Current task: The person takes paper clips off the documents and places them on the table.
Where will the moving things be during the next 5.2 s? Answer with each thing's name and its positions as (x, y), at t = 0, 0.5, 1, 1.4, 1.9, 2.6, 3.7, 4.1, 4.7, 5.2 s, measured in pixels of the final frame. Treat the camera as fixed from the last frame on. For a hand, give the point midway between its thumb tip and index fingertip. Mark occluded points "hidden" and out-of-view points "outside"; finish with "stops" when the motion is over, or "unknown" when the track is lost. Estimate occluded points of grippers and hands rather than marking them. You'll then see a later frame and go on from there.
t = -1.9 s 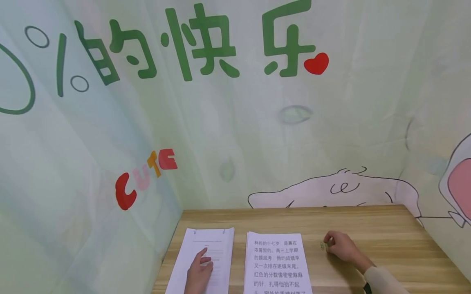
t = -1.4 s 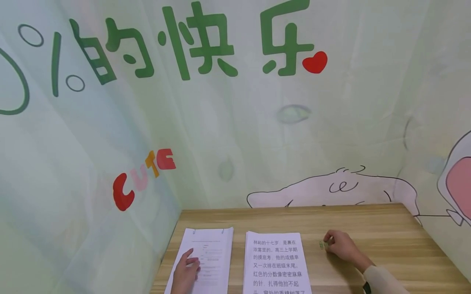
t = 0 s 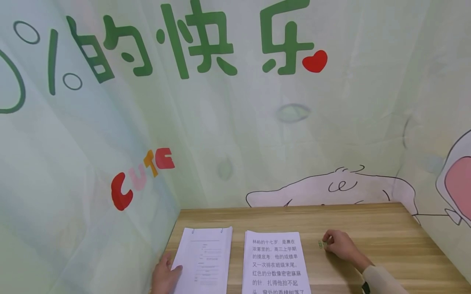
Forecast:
white document with small print: (202, 261) (202, 261) (203, 260) (204, 261) (205, 260) (203, 258) (210, 254) (217, 254) (226, 254) (239, 254)
blue paper clip: (222, 230) (222, 230) (223, 229) (223, 229) (222, 229) (221, 229) (228, 217) (235, 218) (241, 217) (256, 218)
blue paper clip: (193, 231) (193, 231) (194, 231) (194, 231) (194, 230) (192, 224) (196, 214) (203, 214) (209, 214) (223, 215)
left hand: (168, 258) (171, 261) (175, 260) (175, 260) (173, 258) (171, 251) (176, 247) (184, 248) (191, 249) (205, 251)

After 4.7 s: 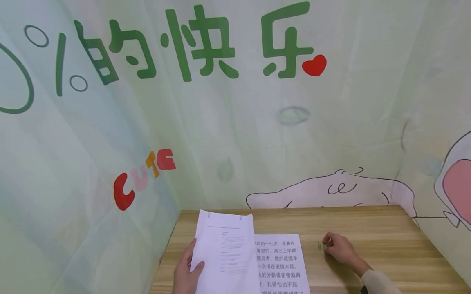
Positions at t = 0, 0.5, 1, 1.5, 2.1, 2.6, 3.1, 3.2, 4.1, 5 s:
white document with small print: (226, 255) (239, 255) (250, 255) (255, 256) (266, 258) (272, 260) (276, 260) stops
blue paper clip: (241, 218) (256, 220) (267, 219) (270, 225) (281, 226) (290, 229) (292, 230) (293, 231) hidden hidden
blue paper clip: (209, 215) (223, 216) (233, 215) (237, 218) (248, 219) (255, 219) (257, 221) stops
left hand: (191, 249) (205, 252) (216, 252) (220, 255) (230, 259) (236, 260) (237, 261) (238, 261) (239, 260) (239, 265)
right hand: (313, 245) (314, 245) (313, 244) (314, 238) (309, 227) (297, 221) (294, 216) (293, 216) (281, 224) (281, 227)

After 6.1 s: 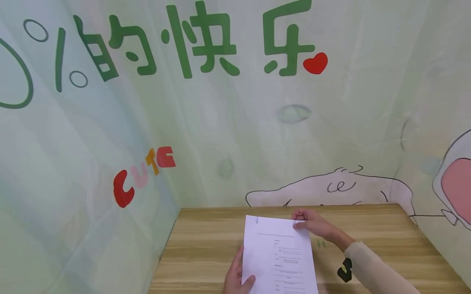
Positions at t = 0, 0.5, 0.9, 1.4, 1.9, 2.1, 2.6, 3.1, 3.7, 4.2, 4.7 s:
blue paper clip: (294, 221) (297, 220) (298, 219) (302, 216) (306, 215) (308, 216) (313, 216) (319, 220) (323, 225) (324, 230) (325, 237)
right hand: (283, 222) (285, 220) (286, 217) (289, 213) (293, 212) (296, 213) (301, 215) (306, 218) (310, 225) (313, 228) (315, 233)

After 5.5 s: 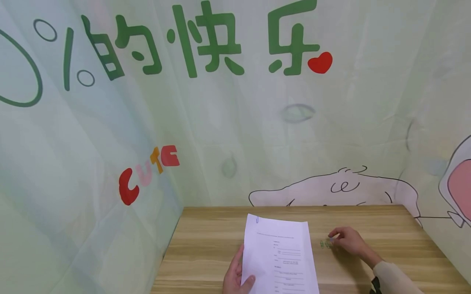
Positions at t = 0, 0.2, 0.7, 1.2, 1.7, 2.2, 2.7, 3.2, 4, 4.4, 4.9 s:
white document with small print: (278, 258) (279, 258) (280, 258) (281, 259) (282, 260) (285, 259) (289, 259) (290, 260) (293, 261) stops
blue paper clip: (257, 220) (257, 220) (258, 220) (259, 220) (260, 221) (262, 221) (266, 222) (267, 222) (272, 225) stops
left hand: (240, 259) (240, 259) (241, 259) (241, 260) (242, 260) (245, 261) (249, 260) (251, 260) (253, 262) stops
right hand: (320, 238) (320, 238) (320, 241) (320, 241) (319, 233) (313, 222) (301, 211) (294, 209) (284, 210) (279, 210) (272, 214)

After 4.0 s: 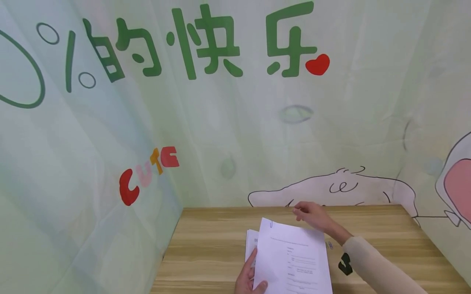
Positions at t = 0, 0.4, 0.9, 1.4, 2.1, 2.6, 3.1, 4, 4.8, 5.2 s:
blue paper clip: (271, 225) (273, 225) (274, 225) (275, 224) hidden hidden (278, 219) (283, 214) (297, 214) (303, 214)
right hand: (283, 210) (278, 210) (271, 214) (264, 220) (265, 223) (265, 224) (267, 221) (271, 213) (287, 211) (291, 211)

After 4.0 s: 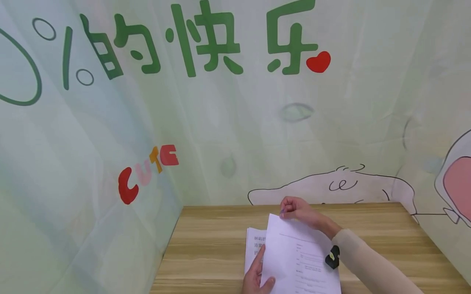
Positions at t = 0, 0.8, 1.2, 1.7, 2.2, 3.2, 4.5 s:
white document with small print: (300, 258) (297, 257) (295, 258) (297, 258) (295, 258) (288, 255) (279, 254)
blue paper clip: (283, 212) (297, 213) (303, 213) (307, 214) (317, 213) (329, 217) (338, 228)
left hand: (260, 260) (257, 258) (256, 259) (256, 259) (254, 259) (248, 256) (240, 255)
right hand: (272, 212) (287, 209) (291, 210) (297, 211) (305, 210) (317, 215) (327, 227)

